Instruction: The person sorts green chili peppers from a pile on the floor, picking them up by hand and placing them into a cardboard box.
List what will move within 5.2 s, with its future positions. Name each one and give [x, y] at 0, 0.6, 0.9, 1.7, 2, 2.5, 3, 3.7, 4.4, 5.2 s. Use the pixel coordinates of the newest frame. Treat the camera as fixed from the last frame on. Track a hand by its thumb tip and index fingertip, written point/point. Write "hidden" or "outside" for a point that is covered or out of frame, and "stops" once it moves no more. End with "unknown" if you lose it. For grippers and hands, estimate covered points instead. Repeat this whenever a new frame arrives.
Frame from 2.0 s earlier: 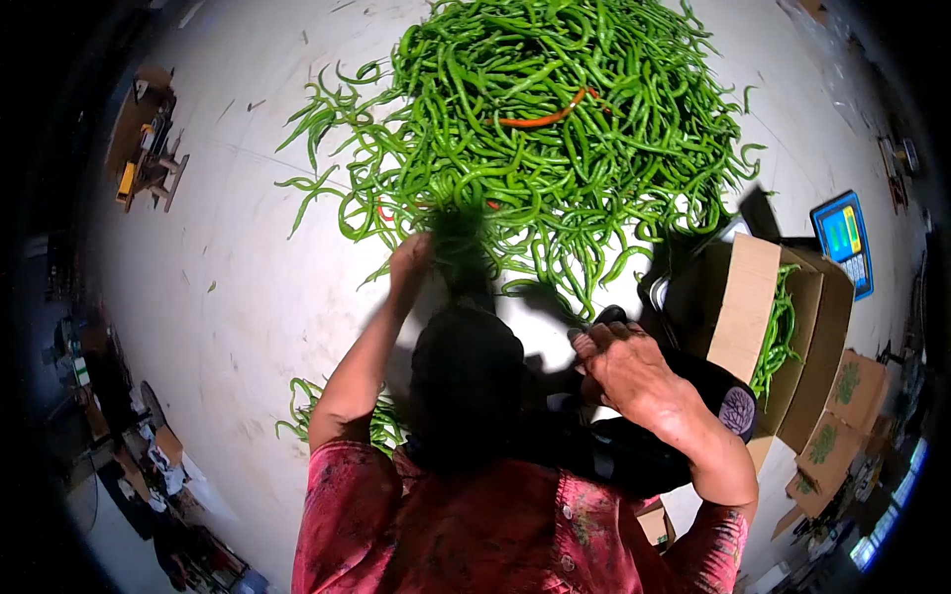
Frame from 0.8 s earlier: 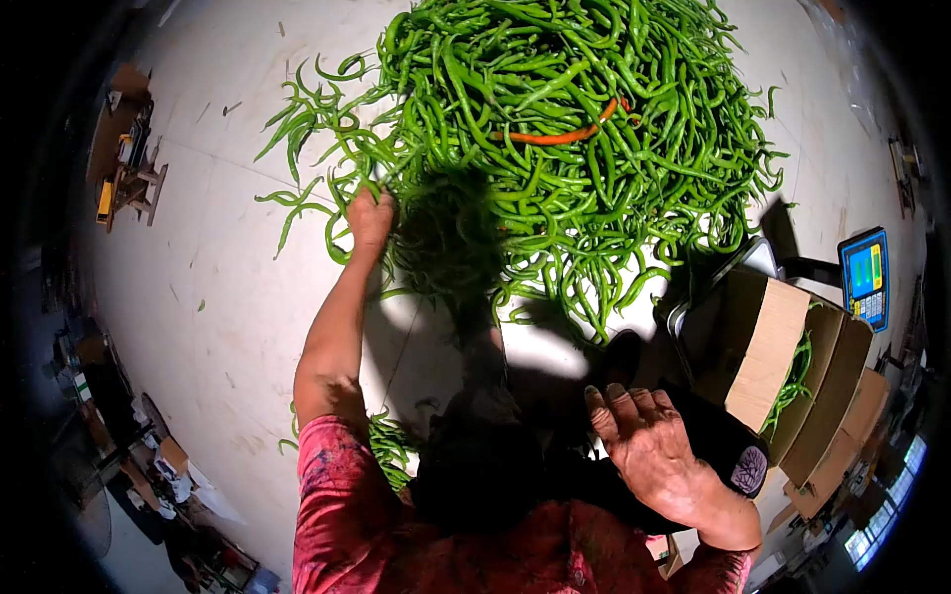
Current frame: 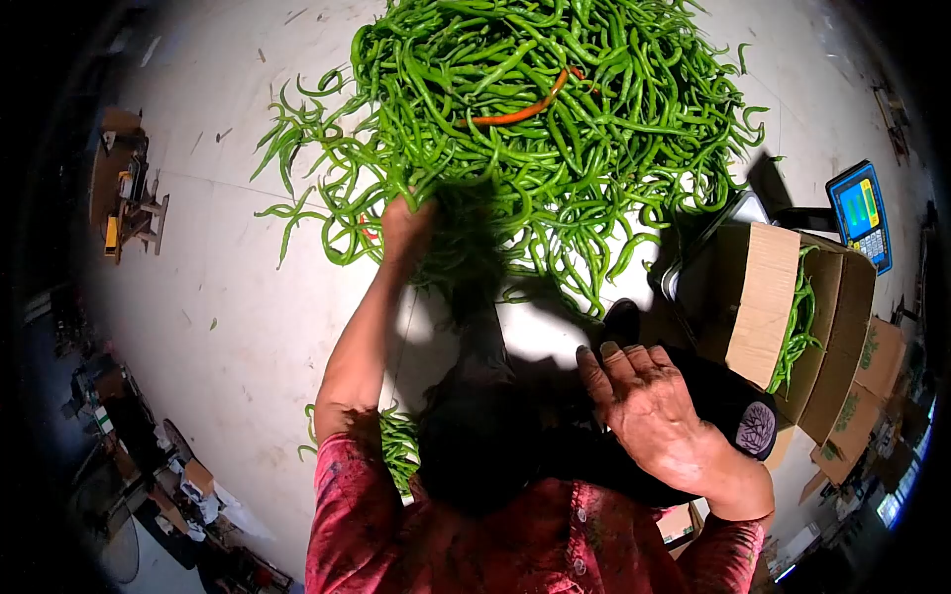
bunch of green chili peppers: [416, 193] [455, 199] [411, 183] [475, 206] [485, 194] [419, 184] [514, 237] [691, 325] [643, 311] [699, 359]
few curled green chili peppers: hidden hidden hidden hidden hidden hidden hidden [785, 349] [789, 314] [783, 348]
left hand: [436, 200]/[431, 197] [480, 208]/[452, 193] [436, 195]/[425, 186] [492, 230]/[493, 222] [504, 215]/[505, 211] [443, 173]/[436, 144] [513, 185]/[576, 114] [729, 277]/[744, 171] [695, 256]/[711, 206] [772, 362]/[773, 271]
right hand: [616, 399]/[595, 353] [610, 397]/[589, 355] [610, 401]/[589, 360] [608, 410]/[587, 361] [610, 414]/[592, 362] [647, 387]/[633, 339] [724, 351]/[716, 282] [814, 318]/[795, 308] [810, 293]/[800, 265] [803, 334]/[778, 287]

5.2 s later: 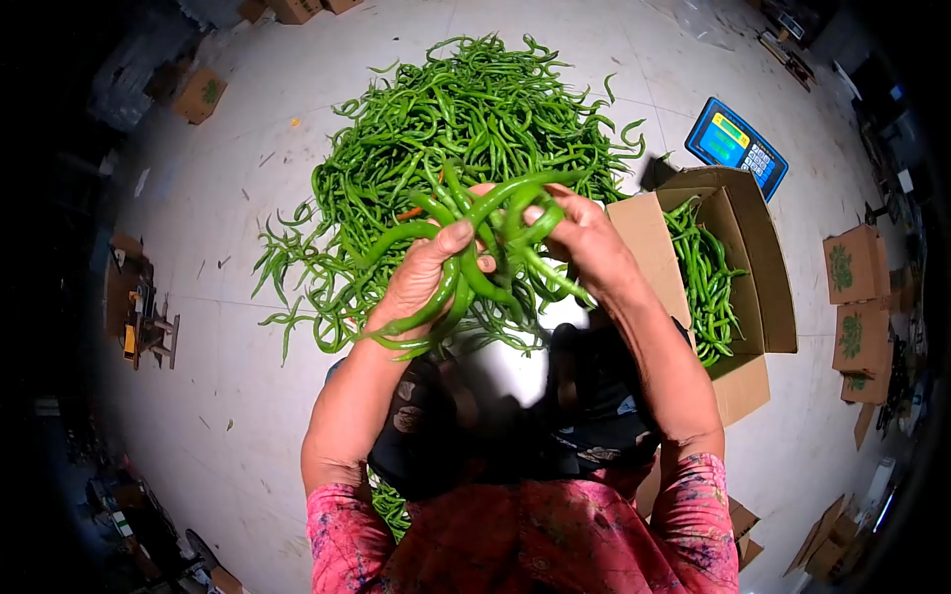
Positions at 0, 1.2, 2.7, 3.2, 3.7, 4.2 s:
bunch of green chili peppers: [458, 249] [436, 246] [464, 256] [461, 258] [465, 252] [464, 248]
few curled green chili peppers: [535, 230] [600, 219] hidden hidden hidden hidden
left hand: [473, 222]/[495, 196] [445, 217]/[459, 195] [485, 220]/[499, 191] [489, 221]/[502, 198] [471, 209]/[476, 192] [454, 201]/[474, 194]
right hand: [524, 210]/[511, 203] [601, 171]/[559, 168] [492, 269]/[478, 265] [501, 250]/[495, 240] [506, 247]/[497, 239] [497, 280]/[497, 248]

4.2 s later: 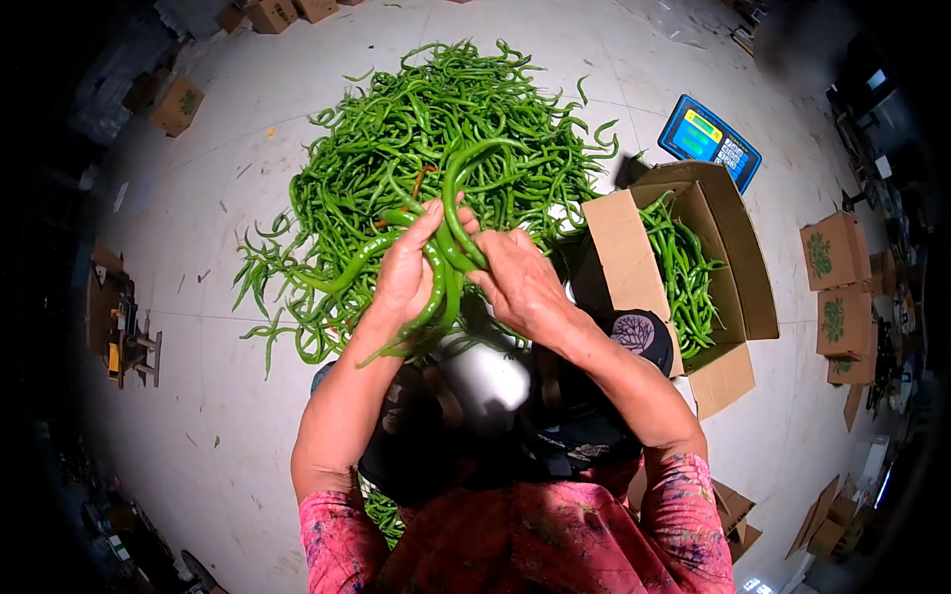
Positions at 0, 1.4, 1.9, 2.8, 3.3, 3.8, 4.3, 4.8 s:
bunch of green chili peppers: [443, 249] [426, 272] [443, 274] [510, 219] [511, 236] [499, 223] [484, 205] [493, 171]
left hand: [432, 203]/[451, 196] [478, 217]/[492, 199] [458, 198]/[485, 188] [359, 185]/[365, 174] [463, 228]/[477, 220] [465, 218]/[467, 202] [506, 229]/[503, 204] [539, 169]/[548, 153]
right hand: [477, 279]/[475, 247] [648, 241]/[647, 228] [472, 263]/[448, 276] [533, 233]/[527, 208] [534, 230]/[519, 220] [543, 212]/[521, 211] [514, 246]/[506, 225] [528, 362]/[518, 332]

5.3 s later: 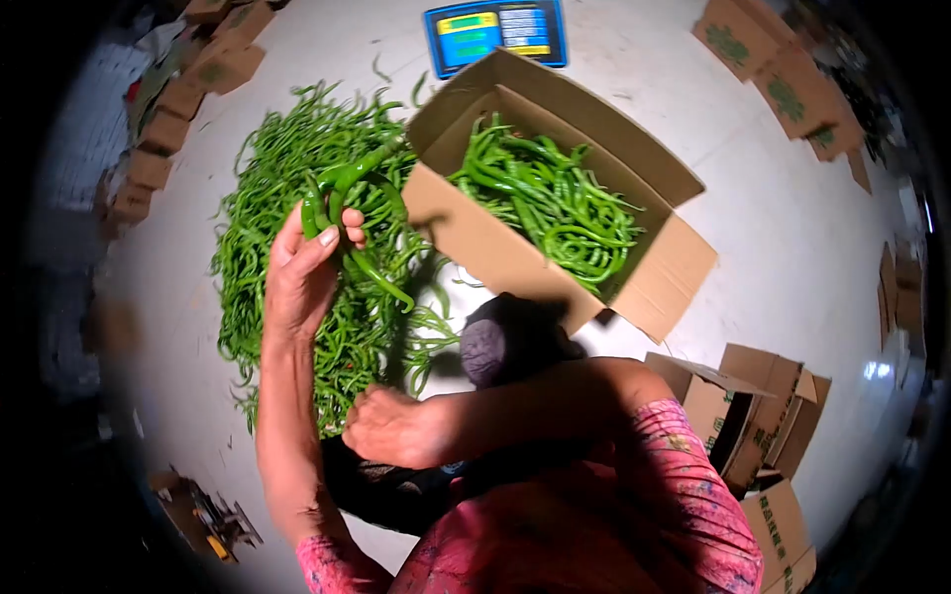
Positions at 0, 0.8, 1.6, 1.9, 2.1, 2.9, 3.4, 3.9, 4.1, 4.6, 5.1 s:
bunch of green chili peppers: [349, 208] [548, 178] stops
bunch of green chili peppers: hidden hidden hidden hidden hidden hidden hidden [436, 345] [437, 341] [430, 336] [334, 292]
left hand: [332, 231]/[338, 196] [432, 238]/[435, 208] [359, 398]/[356, 388] [416, 380]/[413, 372] [419, 378]/[414, 373] [418, 337]/[418, 321] [433, 332]/[432, 324] [431, 334]/[428, 329] [428, 332]/[426, 330] [425, 327]/[423, 326] [345, 302]/[346, 297]
right hand: [377, 439]/[371, 428] [393, 437]/[379, 410] [364, 378]/[335, 359] [362, 356]/[344, 336] [397, 328]/[376, 308] [389, 342]/[363, 319] [390, 347]/[360, 326] stops

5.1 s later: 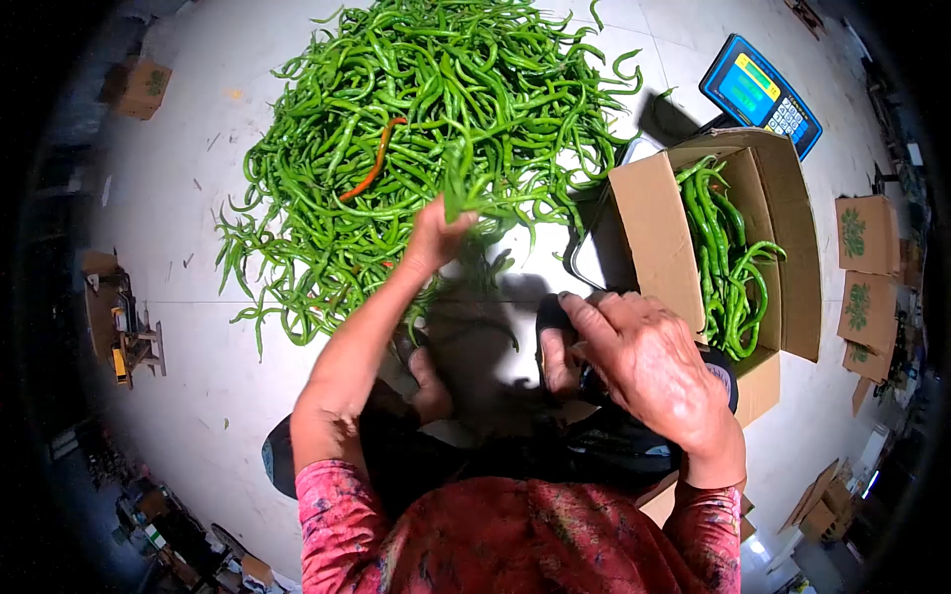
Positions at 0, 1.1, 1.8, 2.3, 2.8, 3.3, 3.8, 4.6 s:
bunch of green chili peppers: [464, 193] [355, 286] [311, 312] [332, 292] [365, 279] [381, 317] [333, 309] [397, 227]
few long green chili peppers: hidden hidden [469, 288] [471, 245] [600, 256] [757, 298] hidden hidden
left hand: [472, 213]/[471, 207] [381, 279]/[400, 255] [359, 294]/[375, 243] [397, 269]/[409, 238] [423, 270]/[427, 230] [421, 282]/[452, 236] [351, 267]/[385, 222] [455, 267]/[450, 235]
right hand: [602, 355]/[582, 300] [425, 383]/[453, 262] [487, 340]/[451, 291] [480, 323]/[461, 274] [637, 289]/[651, 231] [727, 285]/[747, 241] [439, 410]/[473, 302] [525, 286]/[516, 252]

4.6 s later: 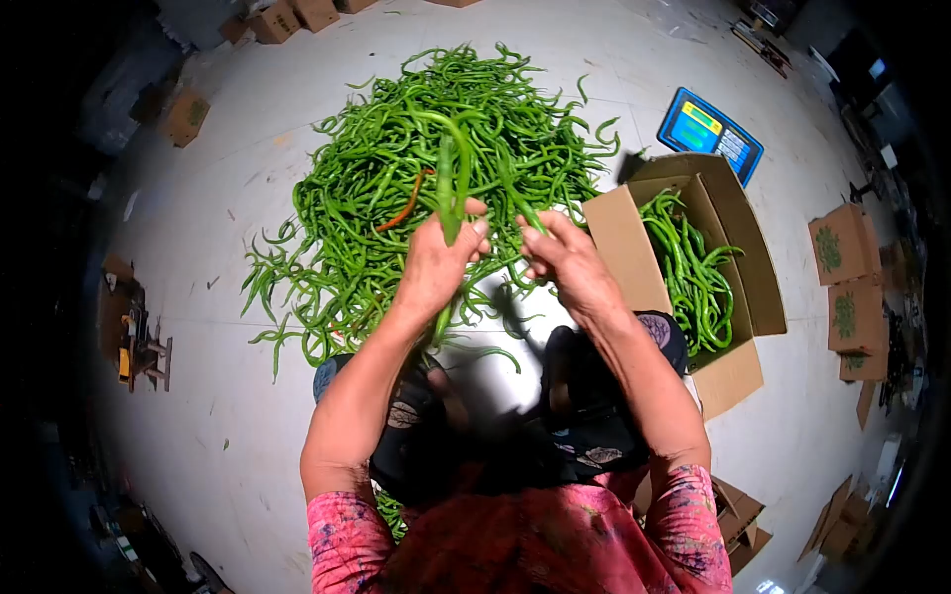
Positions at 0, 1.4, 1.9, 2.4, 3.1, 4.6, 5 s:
bunch of green chili peppers: [450, 200] [529, 247] [521, 247] [458, 211] [519, 202] [552, 165] [697, 182]
left hand: [484, 221]/[480, 212] [514, 281]/[508, 254] [526, 289]/[518, 252] [468, 220]/[469, 217] [534, 248]/[531, 224] [545, 200]/[555, 184] [696, 225]/[688, 190]
right hand: [526, 230]/[519, 222] [530, 217]/[529, 216] [515, 219]/[512, 208] [534, 219]/[524, 205] [524, 230]/[539, 211] [510, 373]/[500, 361] [527, 374]/[527, 341]

